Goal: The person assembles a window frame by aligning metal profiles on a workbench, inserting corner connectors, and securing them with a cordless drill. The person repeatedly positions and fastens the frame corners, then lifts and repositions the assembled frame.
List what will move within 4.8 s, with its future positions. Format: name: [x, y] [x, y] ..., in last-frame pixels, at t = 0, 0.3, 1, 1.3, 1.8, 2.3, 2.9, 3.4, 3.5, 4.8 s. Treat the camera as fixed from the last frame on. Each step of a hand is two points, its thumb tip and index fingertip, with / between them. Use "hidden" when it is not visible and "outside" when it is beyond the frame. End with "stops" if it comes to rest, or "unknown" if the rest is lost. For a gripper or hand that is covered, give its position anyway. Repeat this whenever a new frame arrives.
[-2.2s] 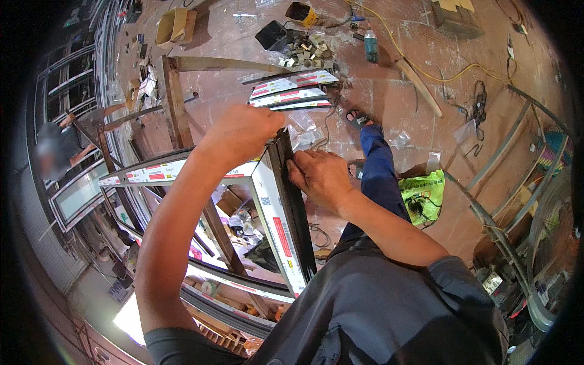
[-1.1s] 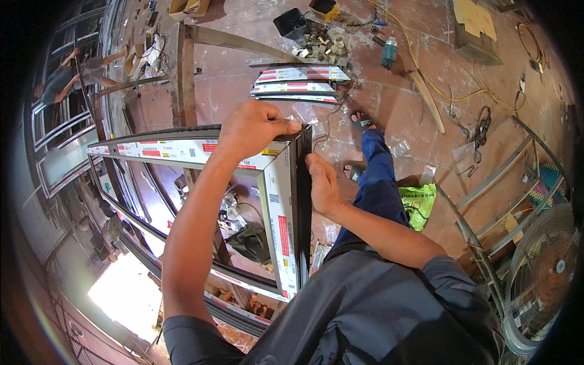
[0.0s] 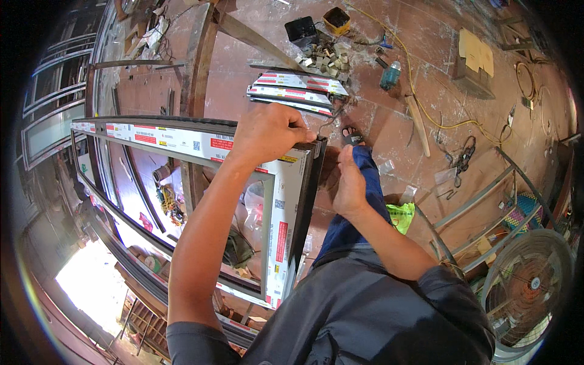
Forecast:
aluminium window frame with white labelled film: [192, 192] [187, 192] [181, 202] [189, 212] [195, 196] [182, 192] [200, 208] [170, 214] stops
teal cordless drill: [390, 77] [390, 77] [390, 77] [390, 77] [390, 77] [390, 77] [390, 77] [390, 77] [390, 77] [392, 65]
left hand: [308, 136]/[296, 133] [308, 136]/[301, 131] [302, 210]/[265, 183] [295, 264]/[259, 265] [287, 287]/[282, 275] [284, 279]/[277, 276] [278, 311]/[275, 287] [320, 242]/[327, 240] [328, 223]/[334, 221] [316, 29]/[311, 30]
right hand: [352, 145]/[317, 147] [329, 148]/[325, 144] [327, 138]/[324, 143] [334, 111]/[314, 125] [319, 75]/[312, 82] [305, 97]/[304, 95] [335, 105]/[327, 118] [439, 116]/[443, 122] [443, 107]/[446, 113] [391, 70]/[395, 66]

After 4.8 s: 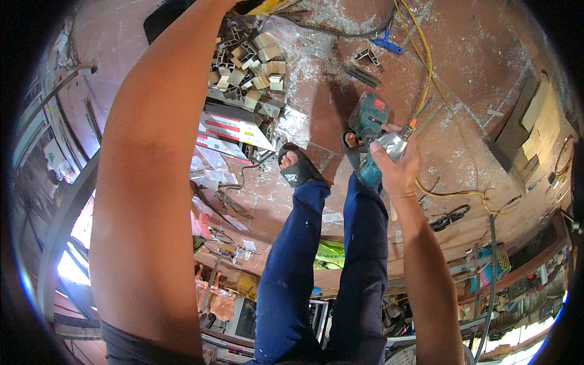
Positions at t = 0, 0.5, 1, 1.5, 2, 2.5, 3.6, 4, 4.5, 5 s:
aluminium window frame with white labelled film: [119, 304] [119, 304] [119, 304] [119, 304] [119, 304] [119, 304] [129, 296] [128, 305] [141, 320] [142, 333]
teal cordless drill: [379, 141] [377, 142] [365, 146] outside hidden outside outside outside outside outside
left hand: outside outside [237, 82]/[250, 90] [167, 325]/[168, 311] outside outside [202, 359]/[212, 353] [198, 361]/[209, 356] outside/[204, 361] outside
right hand: [373, 144]/[390, 127] [372, 144]/[388, 130] [395, 137]/[374, 124] outside outside outside outside outside outside outside

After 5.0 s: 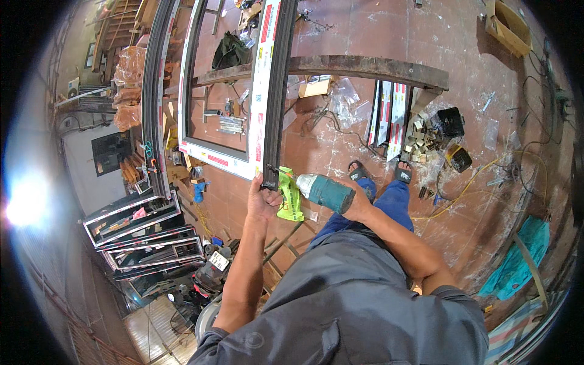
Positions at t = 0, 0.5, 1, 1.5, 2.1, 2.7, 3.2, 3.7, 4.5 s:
aluminium window frame with white labelled film: [228, 82] [229, 78] [230, 75] [232, 76] [232, 82] [230, 82] [230, 82] [237, 86] [236, 94]
teal cordless drill: [326, 193] [330, 161] [321, 186] [320, 183] [320, 183] [326, 178] [435, 176] [398, 220] [320, 229]
left hand: [257, 172]/[271, 178] [254, 174]/[276, 173] [256, 174]/[277, 173] [255, 174]/[277, 172] [253, 178]/[273, 177] [261, 181]/[274, 183] [303, 185]/[306, 189] [278, 174]/[279, 145] [285, 164]/[290, 151]
right hand: [322, 202]/[320, 186] [327, 183]/[321, 171] [324, 202]/[321, 191] [322, 194]/[316, 179] [320, 193]/[312, 179] [331, 176]/[323, 163] [420, 186]/[425, 177] [381, 214]/[392, 207] [301, 223]/[312, 219]

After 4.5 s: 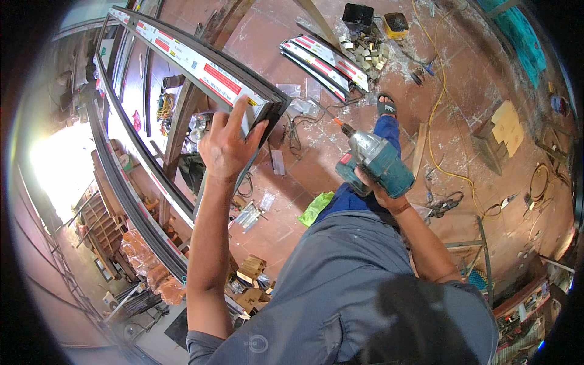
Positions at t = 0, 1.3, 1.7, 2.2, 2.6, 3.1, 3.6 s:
teal cordless drill: [376, 163] [314, 177] [316, 176] [315, 177] [314, 178] [308, 177] [306, 178]
left hand: [262, 125]/[247, 102] [248, 133]/[227, 106] stops
right hand: [355, 180]/[358, 164] [309, 185]/[309, 162] [309, 187]/[309, 166] [316, 180]/[313, 156] [308, 183]/[303, 160] [302, 181]/[301, 160] [299, 186]/[297, 160]

